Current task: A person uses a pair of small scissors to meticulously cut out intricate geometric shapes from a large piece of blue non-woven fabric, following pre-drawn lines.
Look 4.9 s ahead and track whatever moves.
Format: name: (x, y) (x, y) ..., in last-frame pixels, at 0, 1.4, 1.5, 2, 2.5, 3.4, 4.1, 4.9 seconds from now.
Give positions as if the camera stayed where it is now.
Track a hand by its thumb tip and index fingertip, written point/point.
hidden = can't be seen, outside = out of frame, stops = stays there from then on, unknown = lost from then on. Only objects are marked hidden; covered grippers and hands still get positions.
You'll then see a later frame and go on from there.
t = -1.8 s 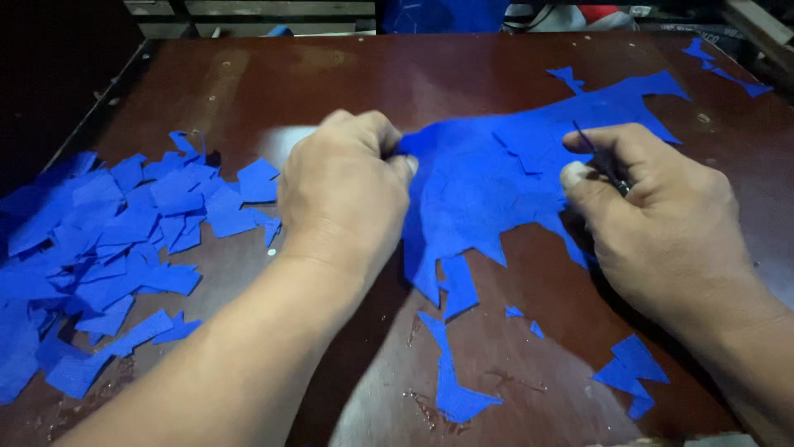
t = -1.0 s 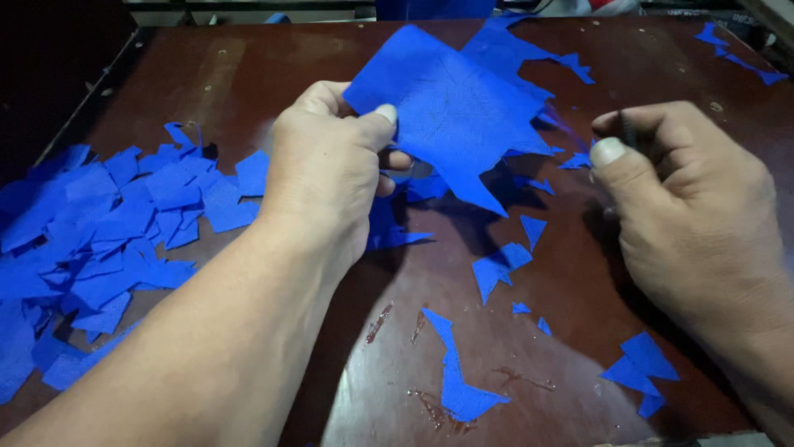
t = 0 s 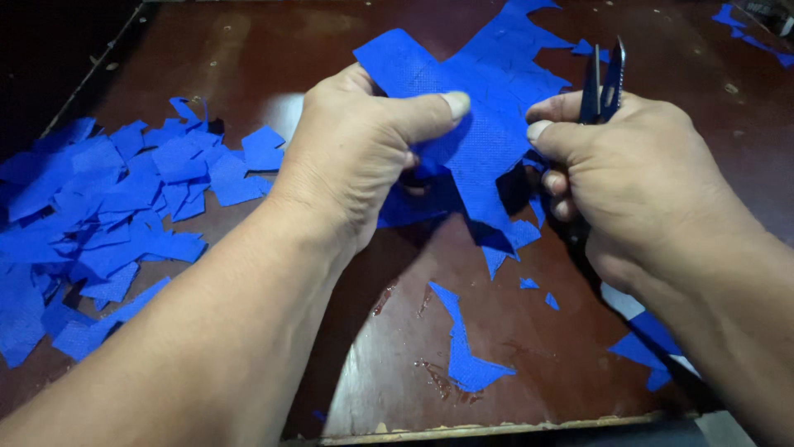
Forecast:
large blue fabric sheet: (484, 99) (445, 89) (446, 88) (449, 86) (450, 86) (449, 85) (450, 84) (466, 101)
small black scissors: (598, 106) (512, 197) (515, 194) (514, 188) (511, 184) (511, 187) (517, 189) (507, 107)
left hand: (464, 98)/(434, 97) (443, 111)/(411, 97) (444, 111)/(412, 97) (454, 117)/(416, 102) (453, 116)/(415, 104) (451, 122)/(417, 107) (447, 121)/(412, 100) (440, 128)/(420, 110)
right hand: (534, 132)/(541, 112) (474, 131)/(474, 175) (482, 134)/(484, 175) (478, 130)/(494, 166) (478, 120)/(491, 162) (478, 128)/(497, 161) (485, 142)/(500, 194) (506, 113)/(526, 132)

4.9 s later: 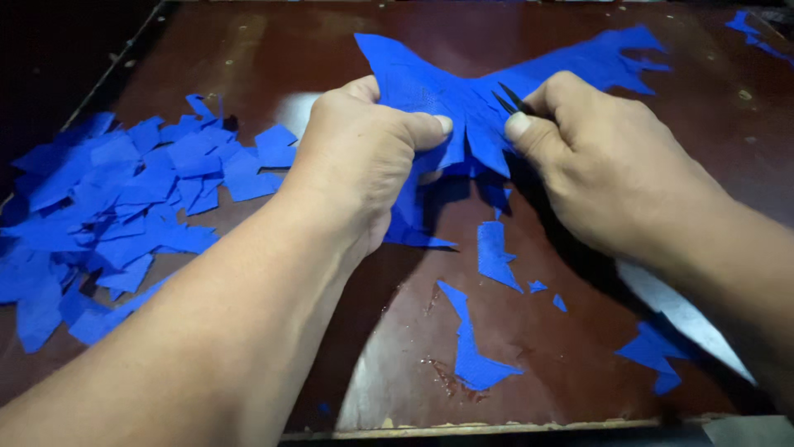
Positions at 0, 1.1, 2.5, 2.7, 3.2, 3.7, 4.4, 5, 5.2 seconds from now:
large blue fabric sheet: (478, 102) (508, 93) (519, 87) (519, 87) (518, 88) (519, 85) (485, 114) (493, 138) (495, 141)
small black scissors: (519, 109) (521, 189) (514, 190) (515, 190) (513, 190) (513, 188) (573, 164) (530, 72) (533, 70)
left hand: (451, 129)/(432, 110) (457, 115)/(447, 102) (454, 119)/(442, 101) (456, 120)/(442, 105) (460, 123)/(444, 105) (461, 126)/(449, 116) (444, 139)/(437, 111) (435, 146)/(406, 94) (427, 162)/(399, 137)
right hand: (517, 115)/(537, 134) (492, 156)/(474, 178) (484, 139)/(474, 175) (485, 135)/(476, 173) (483, 142)/(484, 173) (485, 134)/(494, 171) (536, 107)/(508, 150) (537, 63)/(511, 103) (538, 65)/(514, 105)

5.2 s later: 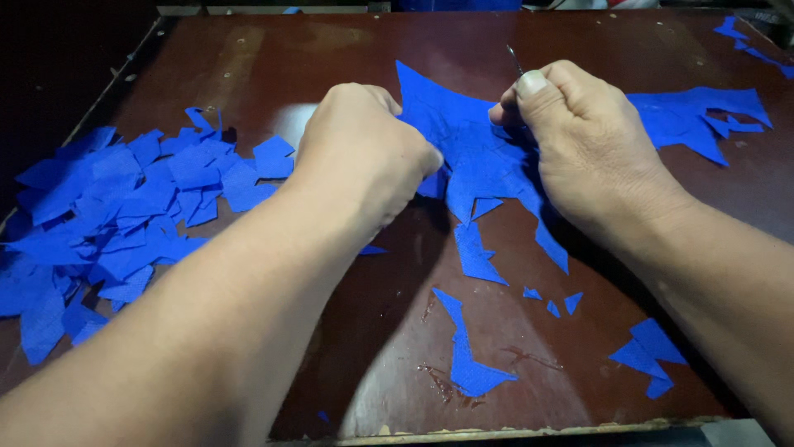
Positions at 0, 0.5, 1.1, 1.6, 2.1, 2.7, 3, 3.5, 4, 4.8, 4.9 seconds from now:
large blue fabric sheet: (486, 149) (500, 144) (498, 136) (506, 146) (477, 120) (482, 108) (469, 129) (488, 159) (495, 170) (478, 207) (475, 206)
small black scissors: (522, 79) (531, 84) (536, 82) (583, 70) (538, 187) (539, 188) (557, 165) (549, 141) (552, 147) (530, 186) (529, 185)
left hand: (420, 170)/(393, 146) (385, 159)/(400, 153) (425, 111)/(424, 99) (431, 113)/(424, 118) (441, 120)/(436, 115) (431, 94)/(424, 105) (429, 91)/(422, 112) (411, 92)/(435, 105) (447, 117)/(426, 114) (429, 119)/(416, 96) (429, 118)/(413, 94)
right hand: (526, 74)/(505, 113) (532, 82)/(515, 117) (538, 84)/(521, 115) (586, 80)/(560, 106) (506, 140)/(480, 181) (511, 132)/(482, 180) (519, 108)/(488, 147) (551, 79)/(505, 107) (561, 88)/(515, 111) (488, 133)/(472, 180) (486, 133)/(468, 183)

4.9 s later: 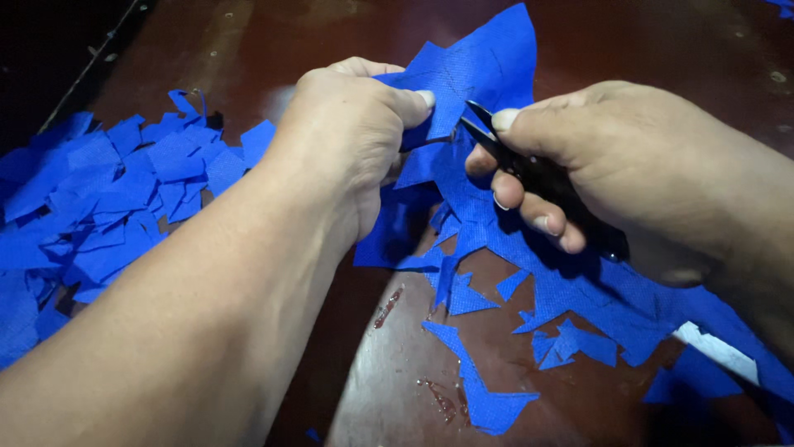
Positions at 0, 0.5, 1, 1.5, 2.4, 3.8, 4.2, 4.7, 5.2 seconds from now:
large blue fabric sheet: (481, 199) (479, 210) (482, 211) (479, 212) (476, 213) (471, 204) (470, 207) (473, 196) (476, 179)
small black scissors: (543, 176) (521, 167) (520, 166) (522, 172) (510, 167) (505, 159) (503, 158) (513, 141) (531, 137)
left hand: (431, 100)/(413, 73) (443, 109)/(416, 76) (448, 108)/(423, 79) (439, 100)/(415, 76) (452, 111)/(425, 84) (444, 84)/(431, 98) (448, 88)/(435, 100) (437, 131)/(447, 99) (450, 106)/(419, 101)
right hand: (495, 117)/(475, 173) (481, 103)/(469, 153) (476, 112)/(489, 154) (481, 126)/(464, 157) (472, 106)/(483, 153) (471, 101)/(491, 159) (467, 98)/(483, 148) (489, 76)/(477, 119) (510, 56)/(492, 101)

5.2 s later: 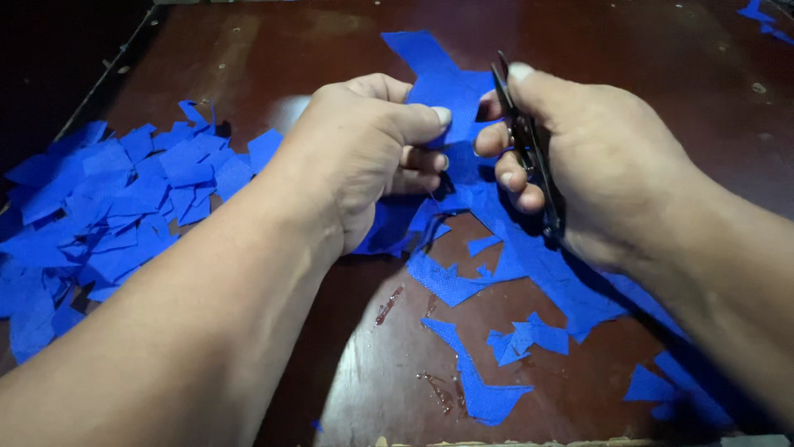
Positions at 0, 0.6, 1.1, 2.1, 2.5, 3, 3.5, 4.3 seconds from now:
small black scissors: (526, 144) (524, 157) (514, 161) (511, 160) (512, 162) (514, 158) (554, 145) (537, 150)
left hand: (449, 115)/(420, 110) (428, 83)/(410, 98) (443, 95)/(413, 104) (456, 104)/(430, 119) (459, 110)/(432, 120) (459, 117)/(441, 125) (466, 136)/(443, 133) (433, 92)/(412, 111)
right hand: (505, 69)/(489, 111) (495, 95)/(468, 132) (481, 109)/(468, 142) (482, 100)/(493, 151) (479, 105)/(491, 147) (485, 98)/(485, 137) (501, 110)/(521, 108) (521, 75)/(489, 117)

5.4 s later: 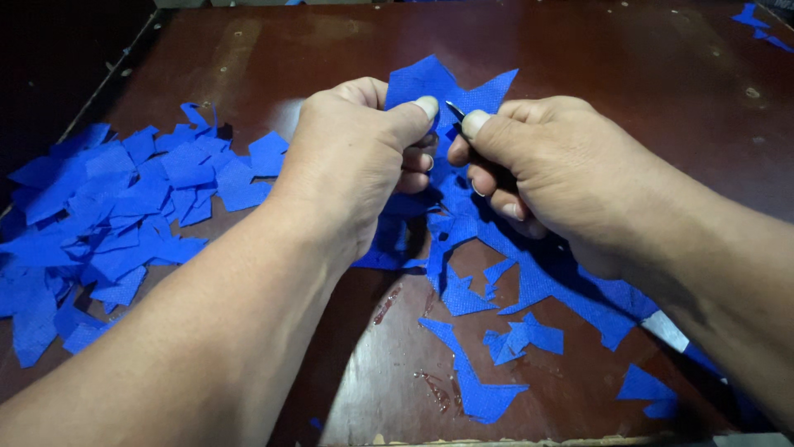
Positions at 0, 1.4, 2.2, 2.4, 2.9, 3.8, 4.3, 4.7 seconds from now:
small black scissors: (499, 171) (498, 171) (518, 170) (523, 172) (508, 178) stops
left hand: (435, 101)/(414, 118) (435, 127)/(422, 116) (405, 111)/(406, 106) (422, 113)/(422, 104) (420, 94)/(413, 107) (431, 103)/(423, 115) (430, 103)/(420, 112) (416, 113)/(413, 95)
right hand: (465, 115)/(455, 155) (471, 114)/(457, 154) (486, 118)/(463, 156) (491, 116)/(464, 155) (468, 130)/(451, 173) (458, 130)/(454, 170) (460, 129)/(456, 173) (467, 121)/(454, 171)

